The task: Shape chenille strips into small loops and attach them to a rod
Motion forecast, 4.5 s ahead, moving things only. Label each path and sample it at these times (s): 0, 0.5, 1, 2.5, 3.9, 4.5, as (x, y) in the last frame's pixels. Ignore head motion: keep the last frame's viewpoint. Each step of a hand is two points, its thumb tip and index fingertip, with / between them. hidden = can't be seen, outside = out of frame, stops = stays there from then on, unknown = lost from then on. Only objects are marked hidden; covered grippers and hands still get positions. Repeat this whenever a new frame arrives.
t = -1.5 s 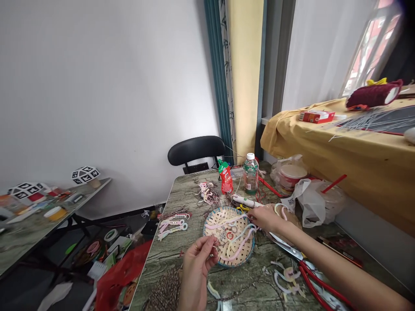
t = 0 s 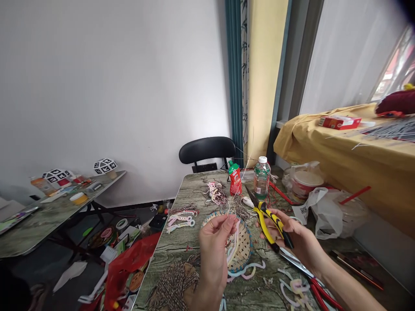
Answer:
yellow and black needle-nose pliers: (267, 220) (286, 237) (275, 249) (278, 247) (277, 255) (279, 259)
thin white craft wire: (235, 210) (255, 213) (264, 206) (264, 215) (260, 244) (253, 236)
left hand: (235, 218)/(232, 218) (251, 218)/(248, 219) (253, 222)/(253, 228) (259, 229)/(260, 234) (259, 234)/(258, 240) (253, 229)/(254, 233)
right hand: (280, 223)/(263, 208) (294, 260)/(282, 249) (297, 291)/(271, 248) (284, 265)/(272, 244) (284, 273)/(267, 258) (285, 268)/(263, 257)

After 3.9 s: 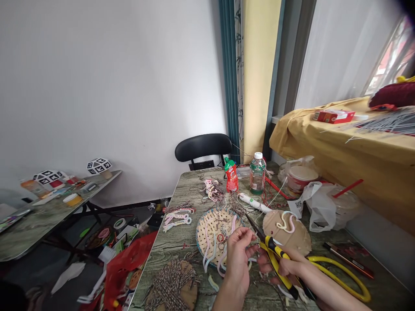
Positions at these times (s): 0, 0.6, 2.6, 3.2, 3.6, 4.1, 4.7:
yellow and black needle-nose pliers: (271, 250) (274, 254) hidden hidden hidden (277, 252) (274, 239)
thin white craft wire: (255, 239) (247, 232) hidden hidden hidden (251, 236) (253, 233)
left hand: (253, 230)/(253, 236) (248, 225)/(248, 229) (245, 233)/(254, 235) (249, 240)/(258, 237) (245, 240)/(257, 240) (242, 232)/(251, 236) (247, 233)/(249, 235)

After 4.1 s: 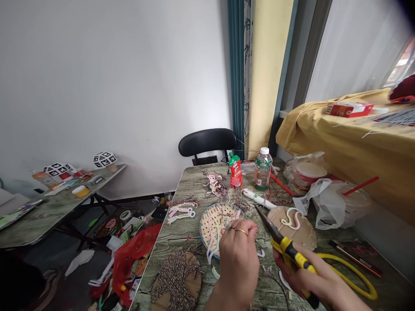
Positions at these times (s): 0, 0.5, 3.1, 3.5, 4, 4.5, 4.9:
yellow and black needle-nose pliers: (284, 247) (278, 234) hidden (286, 233) (281, 258) stops
thin white craft wire: (258, 231) (260, 228) (252, 226) (245, 218) (253, 226) (274, 264) (286, 294)
left hand: (249, 227)/(258, 230) (254, 228)/(256, 230) (253, 226)/(250, 236) (247, 219)/(245, 224) (247, 227)/(253, 226) (276, 272)/(270, 272) (272, 279)/(279, 295)
right hand: (288, 262)/(273, 252) (282, 241)/(277, 228) unknown

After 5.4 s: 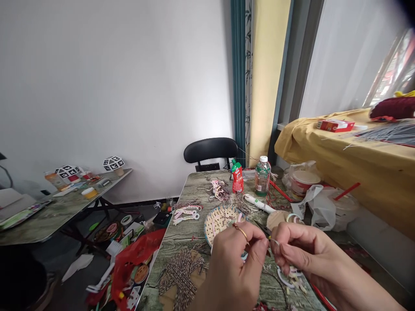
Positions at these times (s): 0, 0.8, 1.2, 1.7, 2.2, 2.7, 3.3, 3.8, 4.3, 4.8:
thin white craft wire: (274, 242) (276, 236) (277, 232) (285, 239) (284, 241) (280, 234) (289, 248) (285, 251) (295, 255) (298, 257)
left hand: (260, 241)/(267, 252) (258, 239)/(268, 244) (264, 238)/(274, 247) (282, 234)/(281, 242) (287, 246)/(280, 246) (281, 232)/(275, 236) (282, 245)/(273, 250) (283, 244)/(279, 249) (288, 250)/(289, 252) (291, 251)/(294, 258)
right hand: (276, 245)/(282, 260) (280, 246)/(280, 254) (283, 241)/(282, 245) (288, 242)/(290, 254) (288, 238)/(288, 253) (278, 243)/(271, 228) (287, 252)/(282, 249) (293, 253)/(283, 255) (286, 269)/(280, 240) (296, 264)/(296, 245)

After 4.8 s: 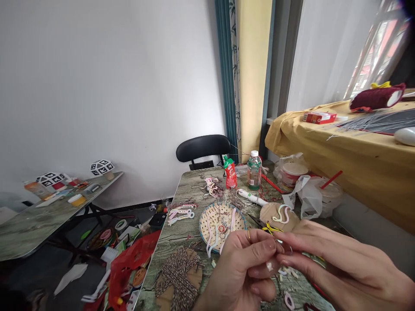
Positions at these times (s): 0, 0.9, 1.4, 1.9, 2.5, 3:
thin white craft wire: (284, 247) (285, 249) (274, 234) (267, 228) (266, 236) (272, 248)
left hand: (278, 242)/(281, 248) (284, 247)/(285, 252) (271, 233)/(272, 237) (262, 223)/(263, 227) (263, 230)/(264, 241) (266, 243)/(274, 245)
right hand: (283, 254)/(281, 236) (276, 263)/(276, 246) (274, 238)/(268, 227) (269, 224)/(278, 241) (264, 228)/(275, 254) (270, 235)/(283, 260)

